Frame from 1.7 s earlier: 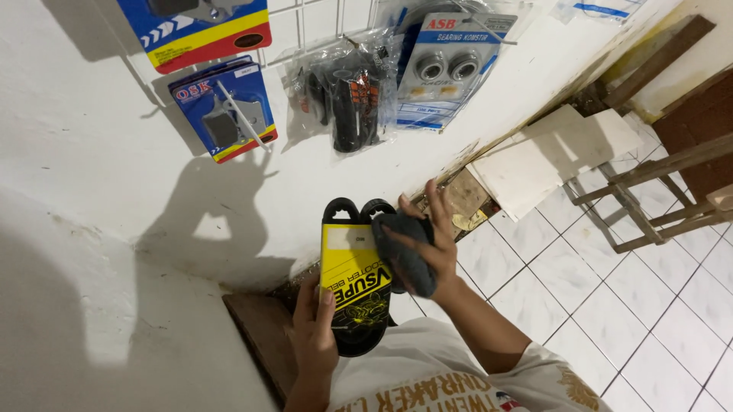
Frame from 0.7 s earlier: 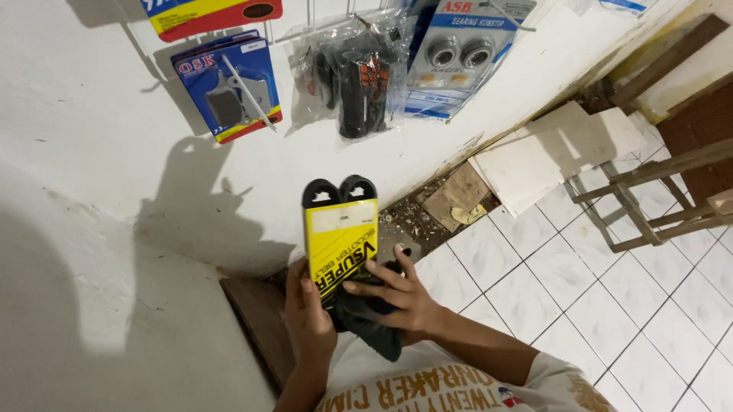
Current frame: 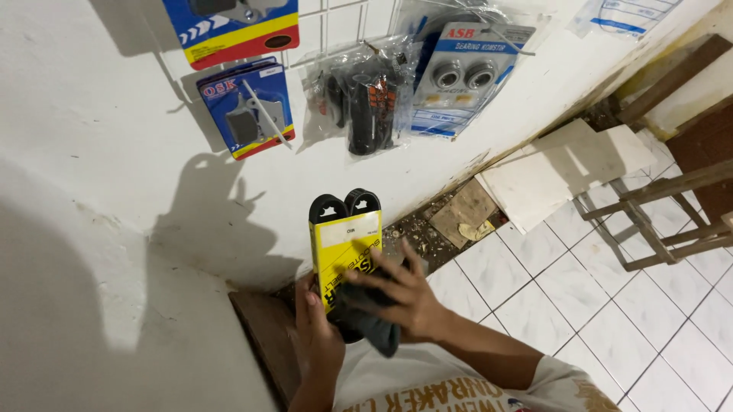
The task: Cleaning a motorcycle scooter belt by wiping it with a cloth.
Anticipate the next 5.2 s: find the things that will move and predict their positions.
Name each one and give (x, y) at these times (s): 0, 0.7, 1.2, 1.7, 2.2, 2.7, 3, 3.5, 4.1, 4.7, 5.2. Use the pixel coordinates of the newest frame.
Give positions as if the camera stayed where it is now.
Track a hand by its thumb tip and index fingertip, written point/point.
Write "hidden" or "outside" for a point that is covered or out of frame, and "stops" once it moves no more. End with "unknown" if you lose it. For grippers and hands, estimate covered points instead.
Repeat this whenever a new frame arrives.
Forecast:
black scooter belt in yellow sleeve: (347, 263) (341, 268) (348, 263) (359, 267) (364, 255) (360, 269) (373, 277) (365, 276) (366, 275) (353, 263) (357, 264)
dark gray and yellow cloth: (369, 314) (367, 274) (359, 321) (362, 327) (368, 305) (373, 291) (401, 239) (388, 251) (393, 255) (382, 285) (375, 327)
left hand: (308, 293)/(321, 272) (312, 294)/(321, 272) (302, 302)/(324, 274) (307, 310)/(333, 273) (316, 315)/(343, 276) (322, 314)/(344, 282) (331, 315)/(349, 282) (318, 311)/(341, 279) (323, 305)/(343, 277) (324, 286)/(332, 267) (324, 286)/(329, 267)
right hand: (361, 310)/(349, 299) (355, 279)/(346, 257) (355, 312)/(337, 305) (357, 315)/(338, 312) (357, 298)/(343, 283) (348, 289)/(347, 266) (379, 242)/(388, 198) (375, 255)/(373, 222) (381, 256)/(377, 235) (373, 276)/(363, 260) (370, 321)/(356, 309)

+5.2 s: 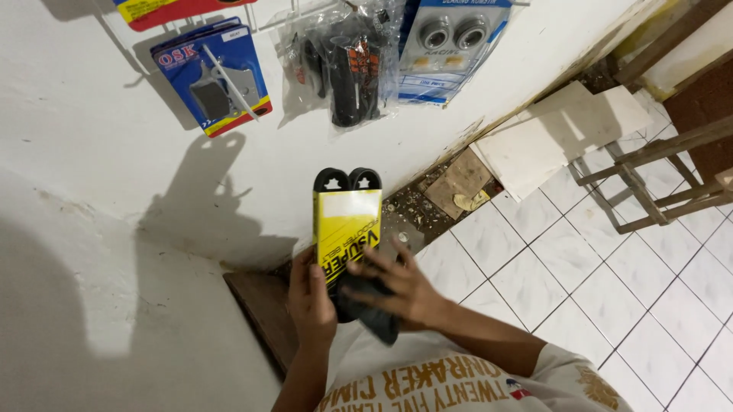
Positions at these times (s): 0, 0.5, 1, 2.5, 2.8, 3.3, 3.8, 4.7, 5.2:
black scooter belt in yellow sleeve: (347, 243) (341, 243) (361, 251) (346, 231) (350, 249) (359, 247) (359, 216) (340, 261) (322, 276)
dark gray and yellow cloth: (369, 306) (378, 275) (403, 220) (344, 289) (375, 212) (392, 203) (422, 221) (381, 323) (396, 240)
left hand: (314, 267)/(319, 247) (317, 263)/(317, 251) (332, 270)/(330, 253) (290, 287)/(320, 243) (310, 293)/(329, 251) (327, 308)/(337, 253) (311, 287)/(346, 258) (311, 250)/(330, 235) (328, 257)/(350, 256)
right hand: (363, 300)/(348, 289) (366, 274)/(356, 257) (382, 216)/(383, 185) (337, 284)/(318, 272) (357, 213)/(360, 169) (379, 195)/(378, 162) (411, 200)/(411, 195) (372, 341)/(348, 263) (436, 197)/(416, 200)

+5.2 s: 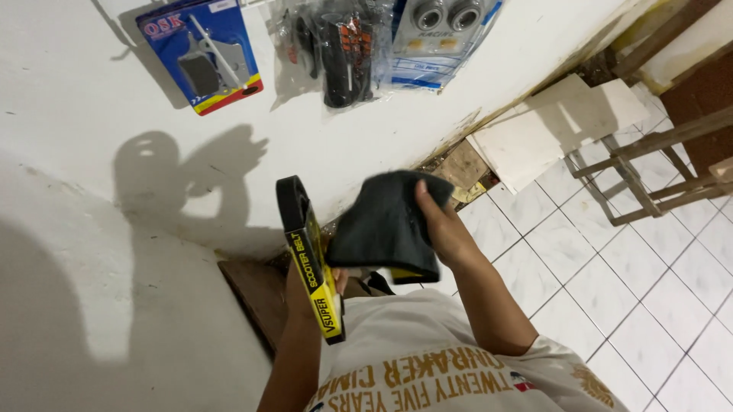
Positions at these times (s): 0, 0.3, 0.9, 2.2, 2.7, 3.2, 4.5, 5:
black scooter belt in yellow sleeve: (312, 261) (310, 264) (295, 264) (325, 262) (334, 257) (331, 253) (362, 262) (376, 274)
dark gray and yellow cloth: (387, 227) (406, 212) (343, 264) (363, 271) (358, 247) (401, 213) (376, 219) (386, 208)
left hand: (318, 242)/(341, 242) (299, 242)/(325, 251) (313, 238)/(326, 238) (340, 246)/(345, 235) (347, 247)/(345, 237) (304, 233)/(339, 244) (335, 248)/(361, 248) (347, 250)/(377, 248)
right hand: (428, 183)/(409, 188) (413, 197)/(427, 191) (351, 308)/(347, 279) (362, 236)/(369, 230) (352, 257)/(356, 215) (412, 204)/(398, 176) (394, 230)/(376, 205) (404, 219)/(387, 180)

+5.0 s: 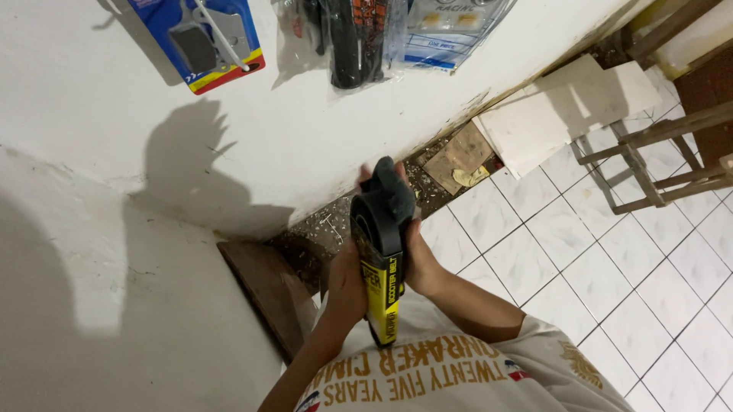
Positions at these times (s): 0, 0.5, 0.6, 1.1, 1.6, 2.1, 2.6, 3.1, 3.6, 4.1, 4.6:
black scooter belt in yellow sleeve: (379, 270) (367, 266) (365, 263) (361, 254) (356, 262) (358, 251) (367, 261) (386, 297) (388, 304) (378, 299) (366, 276)
dark gray and yellow cloth: (393, 204) (395, 216) (396, 211) (394, 219) (374, 244) (372, 286) (391, 268) (424, 231) (383, 240) (418, 227) (415, 231)
left hand: (349, 245)/(381, 243) (342, 237)/(370, 246) (340, 234)/(370, 251) (331, 230)/(363, 236) (341, 238)/(346, 227) (360, 238)/(362, 229) (340, 236)/(359, 241) (362, 259)/(371, 250) (373, 270)/(375, 276) (358, 256)/(363, 256) (341, 241)/(353, 252)
right hand: (414, 218)/(395, 172) (384, 235)/(394, 189) (390, 229)/(399, 183) (404, 225)/(409, 172) (361, 281)/(353, 262) (367, 308)/(362, 290) (385, 296)/(382, 274) (431, 222)/(403, 207) (392, 248)/(377, 233) (427, 218)/(399, 210) (416, 251)/(405, 217)

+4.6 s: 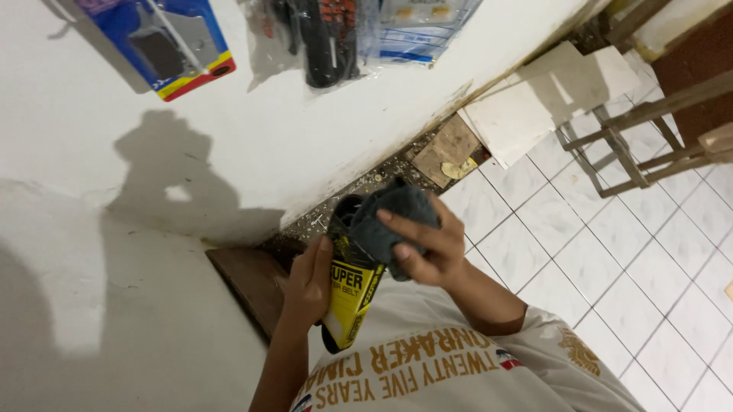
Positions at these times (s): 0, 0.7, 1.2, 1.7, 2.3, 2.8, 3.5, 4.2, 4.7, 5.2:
black scooter belt in yellow sleeve: (353, 275) (361, 260) (310, 218) (343, 175) (347, 173) (322, 200) (295, 185) (291, 191) (287, 199) (301, 201)
dark gray and yellow cloth: (395, 225) (335, 190) (372, 251) (387, 234) (390, 232) (380, 233) (363, 255) (343, 282) (325, 259) (346, 254)
left hand: (326, 241)/(339, 251) (327, 244)/(332, 250) (273, 237)/(249, 217) (236, 273)/(221, 240) (222, 280)/(217, 240) (301, 236)/(301, 206) (277, 223)/(282, 200) (252, 231)/(283, 204) (263, 243)/(288, 220) (281, 242)/(299, 222)
right hand: (397, 246)/(385, 213) (401, 175)/(353, 198) (346, 244)/(329, 221) (367, 204)/(351, 179) (369, 201)/(355, 169) (354, 227)/(345, 185) (344, 217)/(341, 186) (342, 278)/(307, 248) (334, 289)/(318, 243) (352, 276)/(334, 250)

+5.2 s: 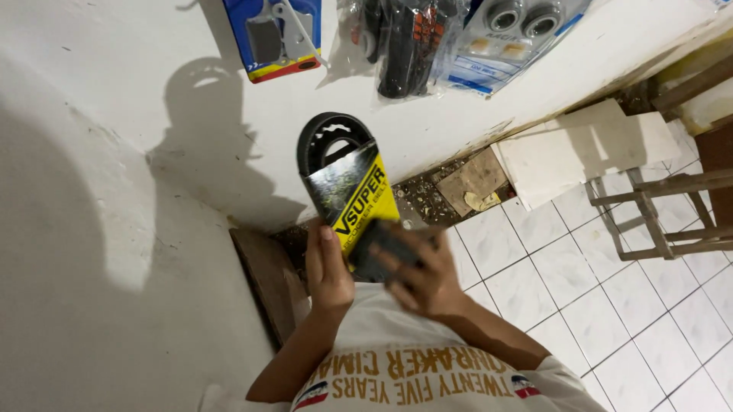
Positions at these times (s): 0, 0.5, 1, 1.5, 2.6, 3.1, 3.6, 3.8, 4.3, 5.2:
black scooter belt in yellow sleeve: (348, 195) (338, 193) (349, 196) (342, 197) (337, 198) (318, 199) (325, 203) (330, 199) (332, 196) (338, 196)
dark gray and yellow cloth: (384, 252) (412, 221) (400, 244) (406, 232) (414, 234) (380, 265) (389, 258) (406, 243) (408, 245) (412, 246)
left hand: (323, 229)/(341, 214) (323, 231)/(337, 209) (316, 227)/(341, 203) (318, 228)/(365, 204) (314, 235)/(350, 208) (300, 244)/(340, 212) (305, 246)/(342, 213) (308, 241)/(347, 208) (312, 236)/(348, 203) (317, 233)/(350, 201)
right hand: (385, 275)/(375, 246) (403, 245)/(406, 210) (387, 272)/(389, 232) (396, 248)/(397, 211) (407, 260)/(409, 206) (371, 287)/(370, 255) (390, 272)/(385, 252) (405, 245)/(404, 220) (406, 248)/(406, 220) (407, 248)/(410, 219)

